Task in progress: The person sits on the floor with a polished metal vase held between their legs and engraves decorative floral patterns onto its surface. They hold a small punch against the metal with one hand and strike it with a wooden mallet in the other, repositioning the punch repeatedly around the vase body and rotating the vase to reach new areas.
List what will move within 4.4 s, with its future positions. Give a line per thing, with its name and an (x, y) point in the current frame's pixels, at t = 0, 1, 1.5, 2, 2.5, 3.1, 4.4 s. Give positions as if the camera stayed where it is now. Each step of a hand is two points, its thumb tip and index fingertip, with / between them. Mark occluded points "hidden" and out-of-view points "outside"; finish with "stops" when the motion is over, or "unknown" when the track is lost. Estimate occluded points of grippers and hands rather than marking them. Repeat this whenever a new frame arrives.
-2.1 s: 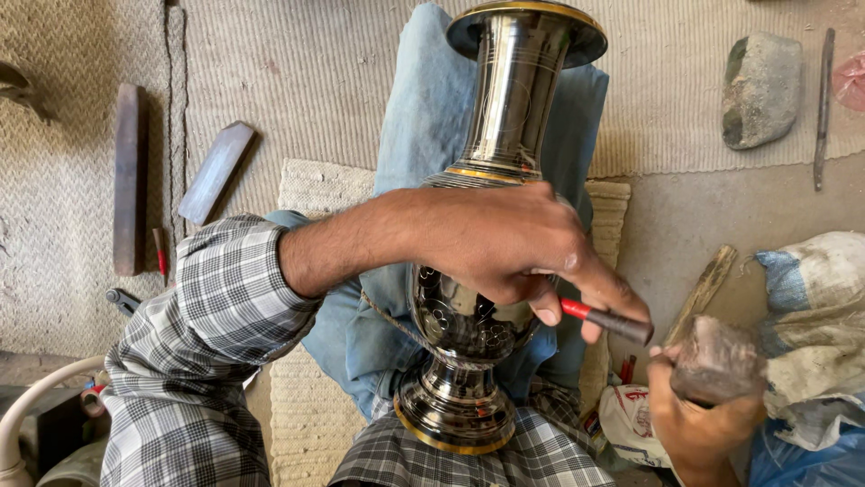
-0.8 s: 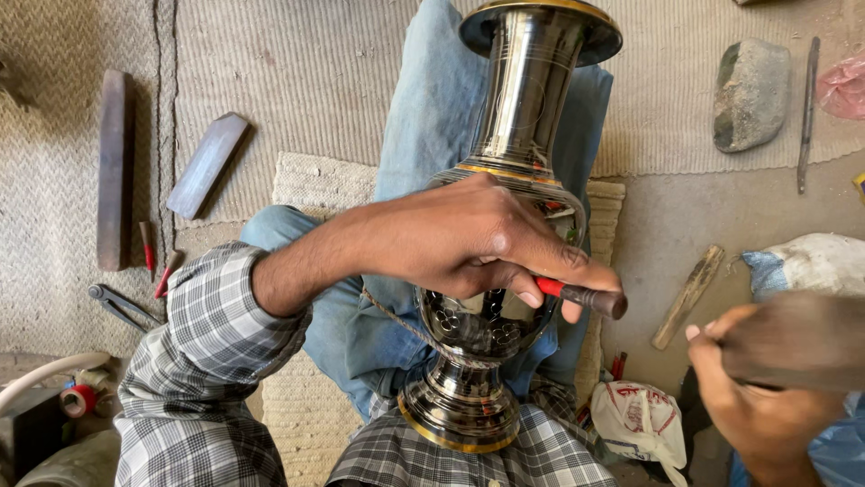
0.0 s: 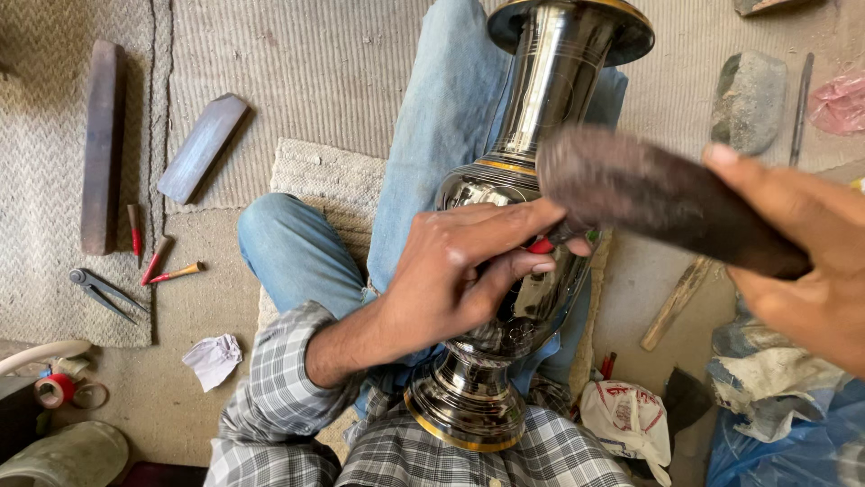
red-banded metal punch: (551, 239) (454, 254) (459, 222) (525, 208) (545, 215) (569, 228) (595, 174)
dark wooden mallet stick: (669, 200) (521, 91) (604, 145) (673, 145) (758, 136) (668, 224) (696, 340)
left hand: (549, 255)/(584, 190) (494, 267)/(448, 244) (492, 234)/(446, 197) (531, 230)/(524, 172) (542, 234)/(553, 191) (549, 241)/(602, 190) (550, 193)/(624, 170)
right hand: (737, 257)/(733, 194) (761, 161)/(582, 134) (753, 165)/(637, 95) (749, 202)/(741, 121) (743, 225)/(806, 101) (705, 269)/(729, 250) (616, 304)/(640, 308)

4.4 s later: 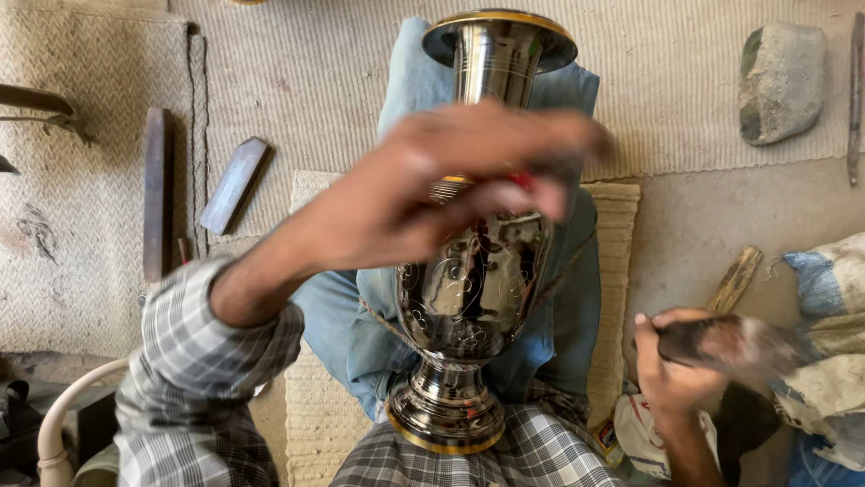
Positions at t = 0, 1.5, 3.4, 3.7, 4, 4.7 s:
red-banded metal punch: (541, 176) hidden hidden hidden (445, 49) hidden
dark wooden mallet stick: (730, 346) (607, 384) stops
knotted rope: (453, 360) (413, 396) (551, 351) stops
left hand: (507, 199)/(561, 170) (459, 445)/(457, 442) outside (462, 9)/(460, 3) (461, 38)/(477, 16) (464, 80)/(467, 38)
right hand: (642, 310)/(668, 313) (610, 86)/(608, 47) (445, 393)/(444, 394) (444, 397)/(439, 402) (449, 381)/(445, 392) (464, 391)/(461, 391)

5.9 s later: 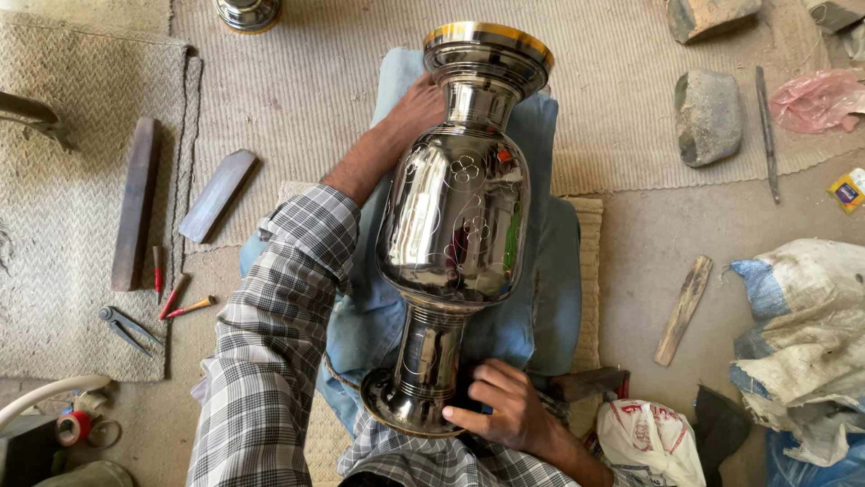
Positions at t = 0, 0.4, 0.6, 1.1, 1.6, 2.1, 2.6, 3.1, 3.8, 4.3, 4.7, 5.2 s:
polished metal vase: (453, 230) (451, 230) (450, 226) (451, 211) (451, 211) (451, 211) (452, 216) (456, 225) stops
red-banded metal punch: hidden (346, 123) hidden hidden hidden hidden hidden (361, 380) (411, 283) (383, 255) (375, 295) (352, 293)
knotted rope: (338, 376) (338, 376) (338, 376) (441, 428) (457, 365) (450, 294) (448, 301) (454, 322) (454, 322) (454, 322) (449, 318) (450, 315)
left hand: (504, 96)/(507, 68) (382, 140)/(406, 111) (291, 308)/(326, 294) (347, 407)/(364, 402) (341, 343)/(331, 333) (336, 315)/(337, 295) (454, 411)/(448, 395) (452, 434)/(443, 412) (407, 298)/(419, 268) (382, 262)/(386, 243) (370, 294)/(376, 286) (348, 244)/(349, 235)
right hand: (457, 402)/(446, 404) (456, 409)/(445, 397) (475, 414)/(466, 384) (482, 429)/(489, 409) (575, 381)/(578, 383) (590, 227)/(586, 204) (574, 170)/(555, 163) (583, 286)/(592, 263) (594, 361)/(573, 313) (591, 390)/(570, 342) (445, 403)/(461, 336) (441, 398)/(473, 327)

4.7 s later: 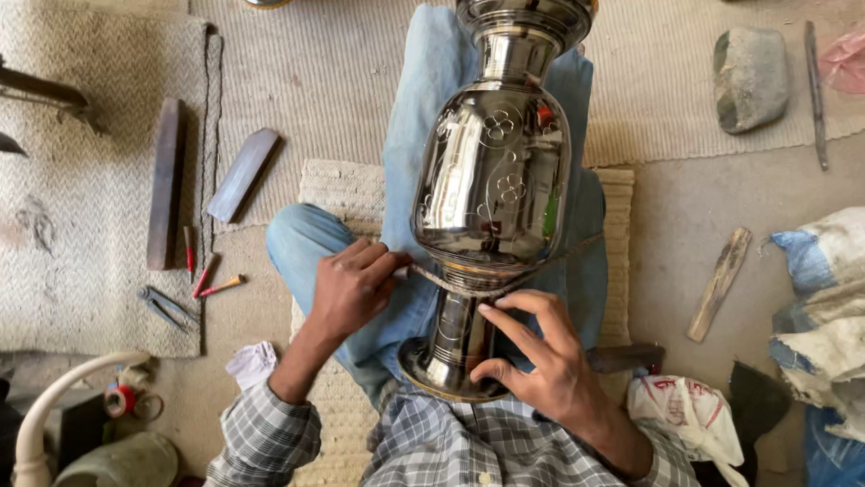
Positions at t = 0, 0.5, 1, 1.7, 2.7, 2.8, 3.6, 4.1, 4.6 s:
polished metal vase: (488, 196) (490, 193) (517, 174) stops
red-banded metal punch: (400, 272) (380, 269) (351, 265) (540, 209) (569, 247) (567, 251) (489, 241) (528, 229) (567, 247)
dark wooden mallet stick: (622, 358) (622, 358) (622, 358) (750, 357) (743, 281) (773, 306) (660, 218) (690, 228) (768, 293)
knotted rope: (476, 294) (477, 291) (527, 283) stops
left hand: (396, 271)/(401, 263) (372, 222)/(373, 213) (359, 282)/(360, 257) (527, 240)/(553, 178) (540, 271)/(615, 230) (538, 269)/(606, 231) (496, 243)/(498, 221) (517, 235)/(552, 192) (538, 272)/(608, 230)
right hand: (474, 377)/(489, 311) (469, 373)/(501, 302) (621, 337)/(606, 299) (642, 342)/(678, 321) (635, 352)/(683, 313) (679, 354)/(771, 308) (738, 276)/(701, 226) (707, 285)/(751, 207) (636, 313)/(686, 282)

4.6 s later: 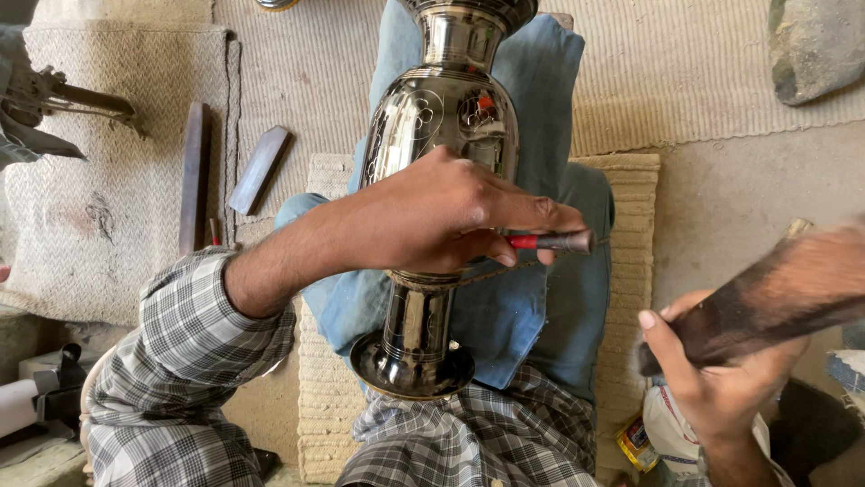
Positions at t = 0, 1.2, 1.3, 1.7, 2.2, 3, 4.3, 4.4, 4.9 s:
red-banded metal punch: (541, 242) (498, 220) (485, 223) hidden hidden (469, 217) (539, 298) (536, 305) (547, 225)
dark wooden mallet stick: (764, 300) (628, 196) (603, 191) (526, 235) (536, 229) (608, 192) (693, 360) (633, 350) (669, 368)
left hand: (513, 267)/(583, 223) (471, 235)/(506, 184) (463, 239)/(481, 197) (414, 248)/(389, 243) (421, 234)/(391, 214) (471, 233)/(473, 197) (507, 307)/(578, 302) (508, 308)/(573, 312) (541, 244)/(591, 215)
right hand: (645, 314)/(704, 282) (675, 269)/(707, 188) (682, 262)/(675, 182) (686, 259)/(558, 217) (694, 260)/(567, 202) (713, 262)/(669, 154) (593, 339)/(637, 328) (590, 344)/(636, 334) (579, 317)/(615, 314)

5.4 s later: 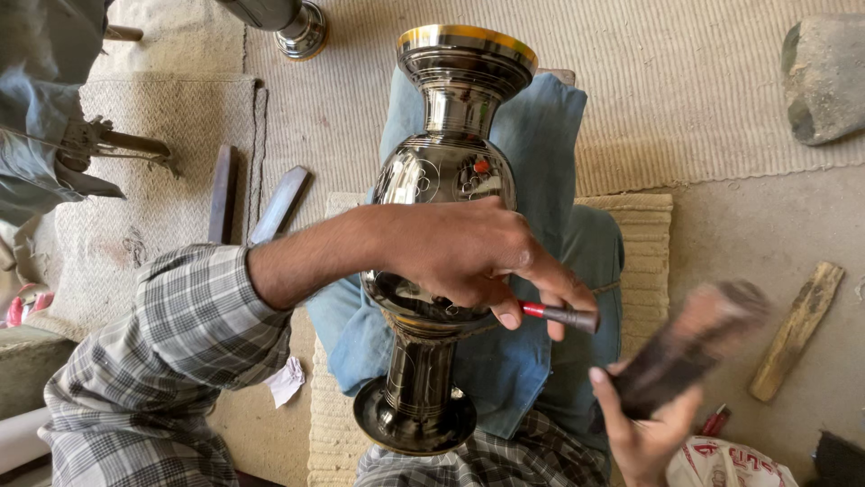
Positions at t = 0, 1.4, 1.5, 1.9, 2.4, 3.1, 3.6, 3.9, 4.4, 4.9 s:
red-banded metal punch: (551, 314) (471, 259) (462, 254) (444, 271) (426, 269) (482, 252) (525, 257) (542, 284) (549, 307) (500, 261)
dark wooden mallet stick: (683, 352) (630, 242) (662, 193) (629, 156) (617, 230) (641, 218) (704, 242) (739, 285) (705, 356) (657, 305)
left hand: (524, 323)/(599, 308) (474, 272)/(473, 223) (468, 272)/(459, 222) (458, 283)/(435, 255) (457, 283)/(413, 256) (486, 269)/(479, 220) (508, 281)/(544, 222) (515, 308)/(567, 262) (523, 331)/(585, 300) (503, 277)/(523, 241)
right hand: (606, 376)/(655, 360) (733, 303)/(707, 209) (747, 296)/(710, 207) (749, 262)/(671, 183) (755, 249)/(664, 221) (753, 284)/(694, 195) (691, 325)/(721, 236) (667, 349)/(731, 302) (635, 366)/(715, 338) (632, 356)/(691, 301)

